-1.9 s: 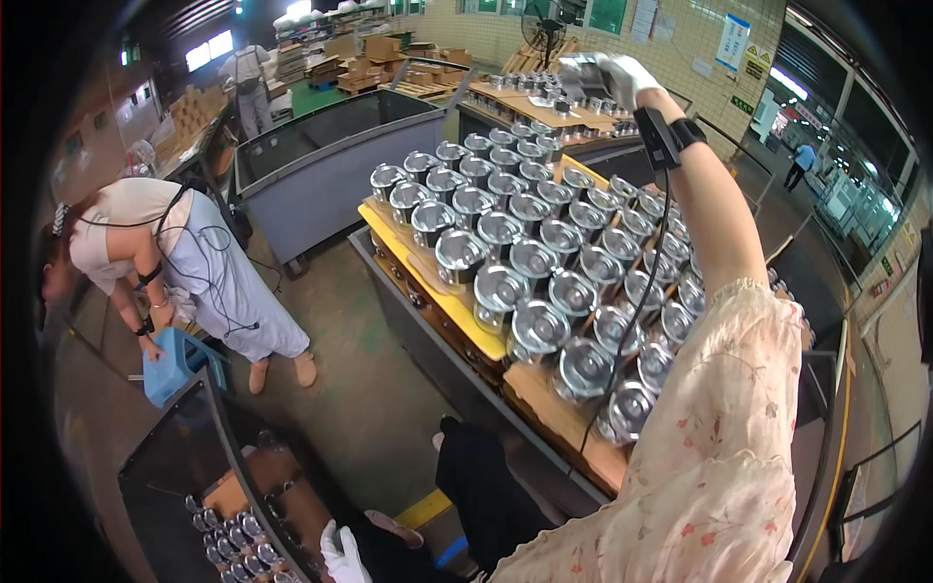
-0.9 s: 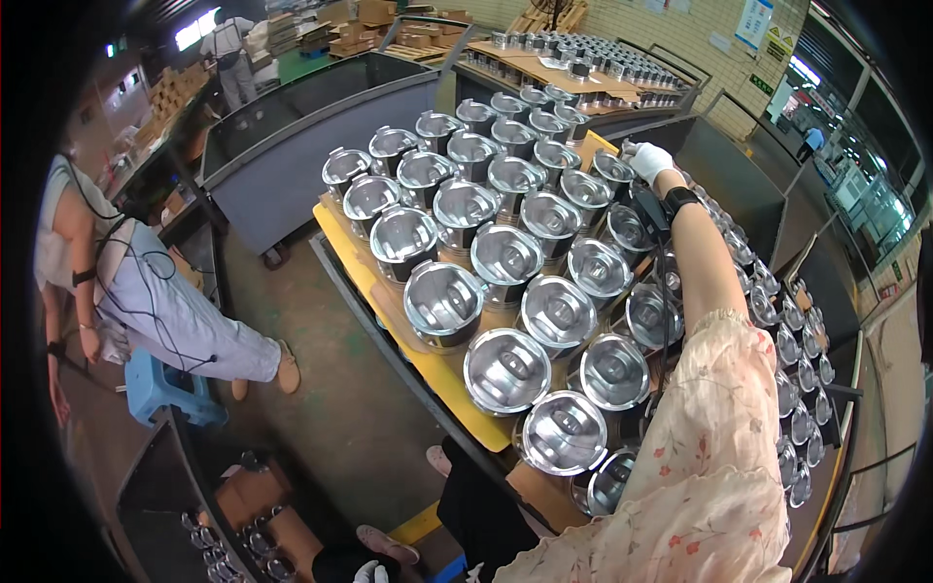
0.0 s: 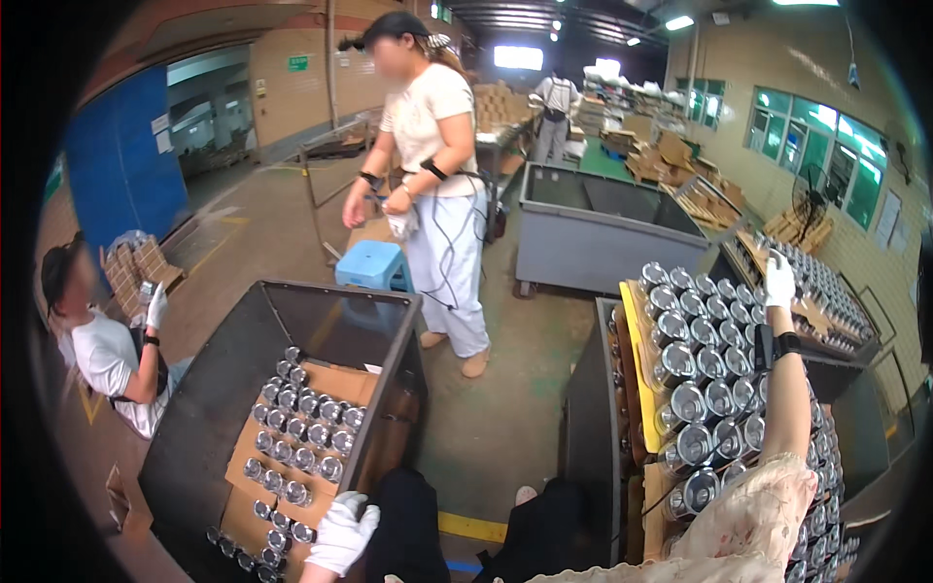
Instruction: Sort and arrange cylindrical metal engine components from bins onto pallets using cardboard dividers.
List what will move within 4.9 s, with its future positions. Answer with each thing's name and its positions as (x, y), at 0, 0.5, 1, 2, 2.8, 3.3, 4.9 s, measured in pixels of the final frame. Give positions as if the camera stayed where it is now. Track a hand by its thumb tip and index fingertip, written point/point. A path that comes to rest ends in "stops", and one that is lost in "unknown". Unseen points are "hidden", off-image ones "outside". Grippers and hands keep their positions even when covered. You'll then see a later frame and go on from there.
silver metal piston: hidden hidden (308, 558) outside (274, 527) (298, 533) (303, 509)
left hand: (374, 512)/(361, 500) (241, 530)/(238, 526) (315, 558)/(311, 554) (337, 581)/outside (259, 517)/(260, 517) (285, 522)/(284, 525) (291, 501)/(293, 499)
right hand: (771, 258)/(771, 250) (424, 343)/(426, 326) (318, 516)/(323, 514) (309, 527)/(320, 529) (322, 518)/(332, 519) (322, 516)/(331, 518) (331, 502)/(346, 499)

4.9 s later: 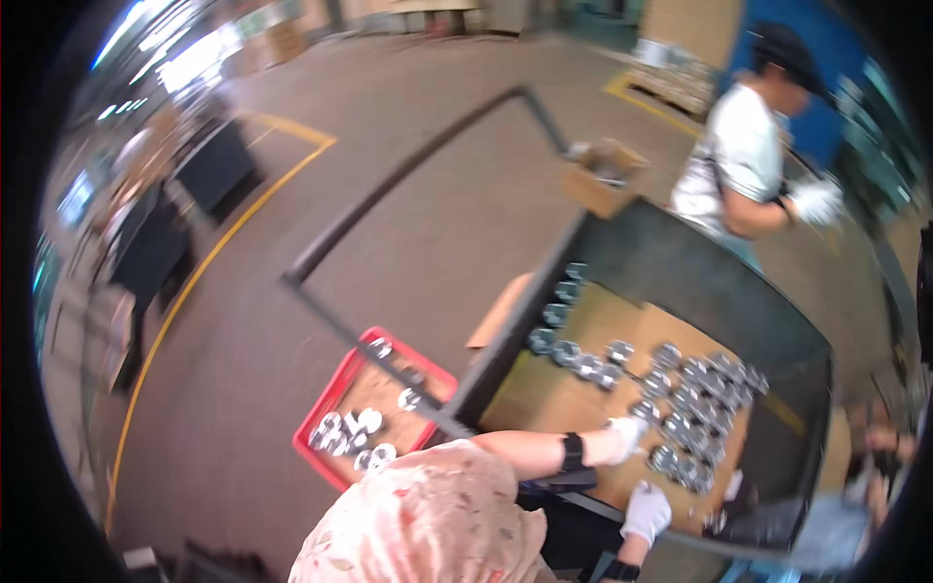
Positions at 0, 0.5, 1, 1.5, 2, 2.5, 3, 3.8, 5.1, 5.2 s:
silver metal piston: (636, 434) (628, 430) (608, 423) (609, 425) (615, 432) (615, 432) (606, 428) (630, 428) (683, 582) outside
left hand: (646, 421)/(648, 423) (635, 438)/(638, 431) (621, 406)/(621, 404) (619, 420)/(615, 425) (625, 419)/(624, 419) (626, 419)/(625, 420) (622, 424)/(617, 427) (635, 411)/(644, 417) (718, 561)/(709, 573) (727, 563)/(716, 573)
right hand: (647, 482)/(645, 493) (640, 480)/(635, 493) (641, 475)/(632, 482) (643, 472)/(635, 481) (642, 476)/(639, 485) (642, 475)/(638, 486) (640, 473)/(632, 478) (643, 473)/(636, 477) outside outside

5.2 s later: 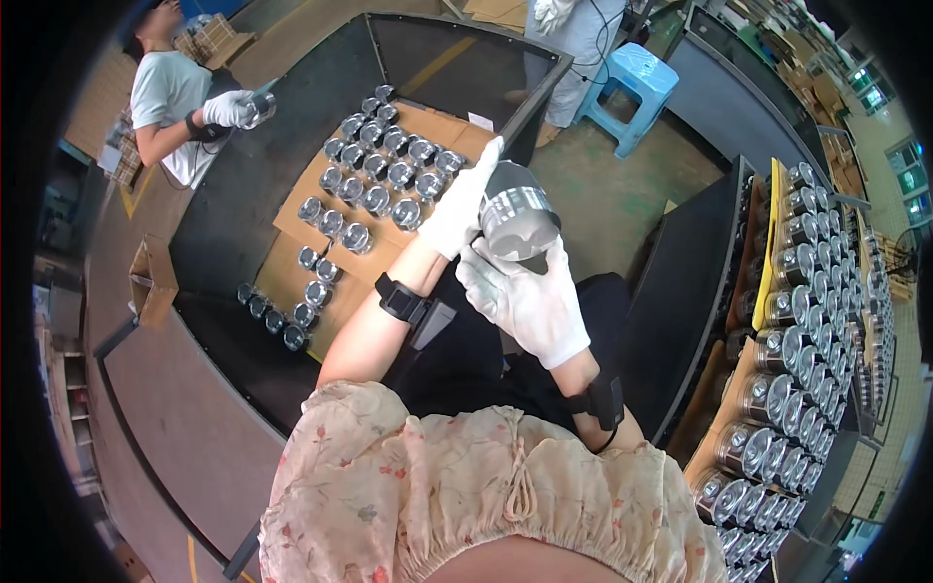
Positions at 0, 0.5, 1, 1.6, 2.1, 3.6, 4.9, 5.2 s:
silver metal piston: (518, 213) (524, 219) (528, 209) (529, 263) (537, 262) (777, 170) (871, 341) (861, 334)
left hand: (492, 158)/(513, 167) (491, 186)/(502, 180) (476, 230)/(491, 220) (545, 289)/(500, 206) (544, 292)/(507, 208) (588, 104)/(583, 118) (701, 107)/(684, 104) (712, 116)/(697, 113)
right hand: (554, 235)/(480, 246) (579, 218)/(503, 218) (505, 241)/(557, 198) (579, 218)/(530, 208) (570, 220)/(524, 215) (760, 194)/(735, 200) (857, 342)/(855, 348) (843, 338)/(840, 339)

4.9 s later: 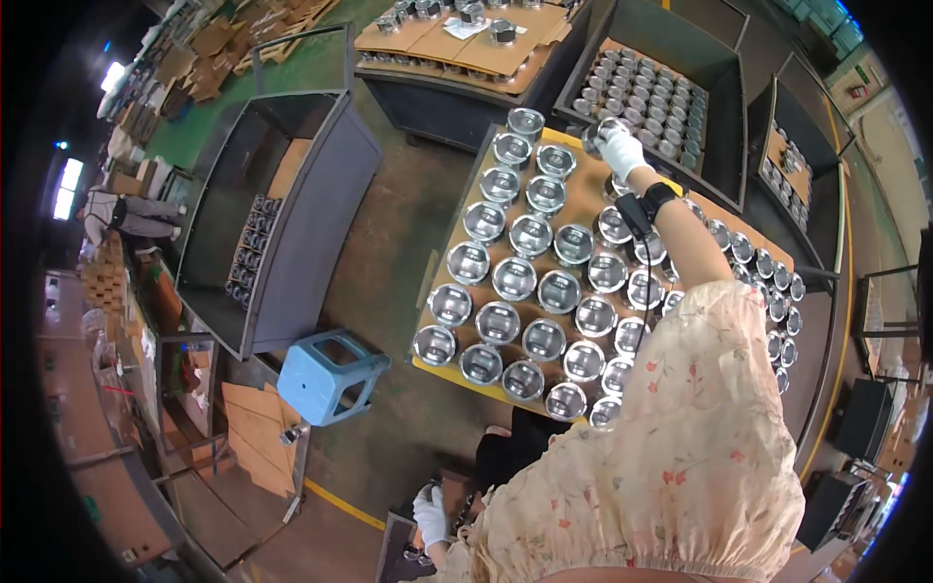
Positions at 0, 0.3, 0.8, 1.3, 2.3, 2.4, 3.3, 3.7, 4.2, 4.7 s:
silver metal piston: (606, 137) (595, 159) (588, 192) stops
silver metal piston: (525, 124) (525, 124) (525, 124) (528, 122) (592, 163) stops
left hand: (434, 488)/(430, 488) (435, 476)/(430, 475) (438, 468)/(433, 466) (440, 471)/(435, 470) (442, 474)/(436, 472) (442, 474)/(436, 473) (447, 479)/(441, 477) (449, 480)/(443, 478) (449, 485)/(444, 485) (444, 469)/(440, 470)
right hand: (594, 141)/(598, 135) (588, 169)/(587, 169) (580, 203)/(583, 203) (534, 136)/(538, 133) (585, 170)/(584, 170) (585, 173)/(583, 172) (539, 153)/(541, 147) (513, 147)/(512, 146) (501, 145)/(504, 142) (648, 202)/(649, 202)

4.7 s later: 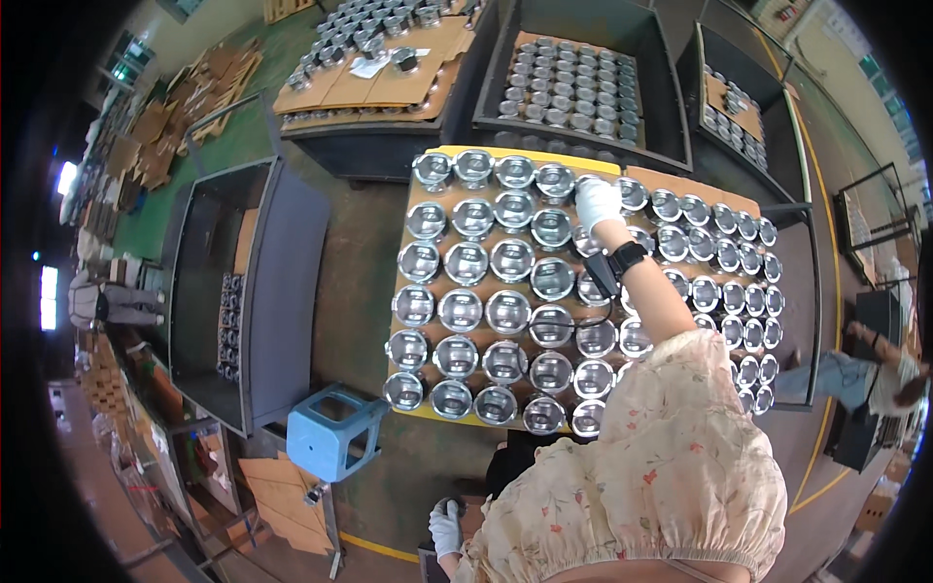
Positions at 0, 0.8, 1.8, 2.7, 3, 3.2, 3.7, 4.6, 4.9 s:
left hand: (451, 501)/(448, 502) (453, 494)/(448, 493) (459, 497)/(452, 495) (454, 484)/(442, 476) (452, 475)/(444, 475) (447, 476)/(436, 478) (446, 497)/(439, 493) (483, 481)/(487, 485) (512, 493)/(507, 492)
right hand: (582, 192)/(584, 191) (622, 200)/(617, 201) (544, 188)/(544, 188) (645, 211)/(644, 208) (648, 201)/(653, 200) (664, 213)/(667, 213) (753, 236)/(754, 222) (719, 251)/(719, 249) (669, 208)/(672, 209)

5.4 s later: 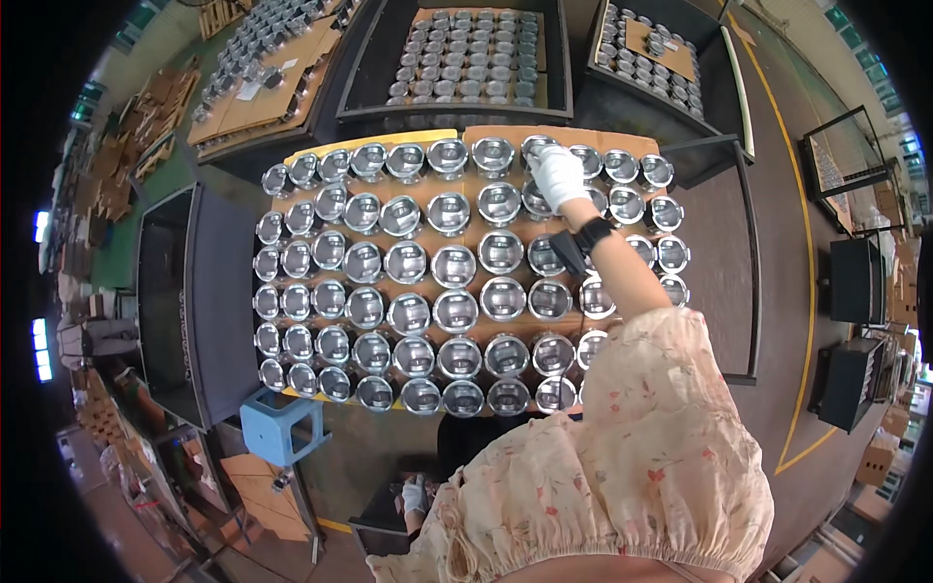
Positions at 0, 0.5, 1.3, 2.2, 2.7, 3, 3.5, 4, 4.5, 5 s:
left hand: (425, 480)/(420, 475) (415, 464)/(415, 464) (418, 485)/(425, 487) (421, 483)/(429, 485) (368, 490)/(372, 489) (313, 469)/(316, 469) (288, 449)/(293, 453) (269, 463)/(277, 463) (314, 491)/(323, 480) (332, 503)/(338, 500)
right hand: (530, 160)/(538, 160) (548, 212)/(548, 210) (414, 483)/(411, 473) (294, 479)/(300, 473) (248, 462)/(257, 456) (233, 440)/(240, 434) (284, 417)/(293, 413) (302, 353)/(306, 355) (234, 411)/(238, 409) (255, 413)/(261, 411)

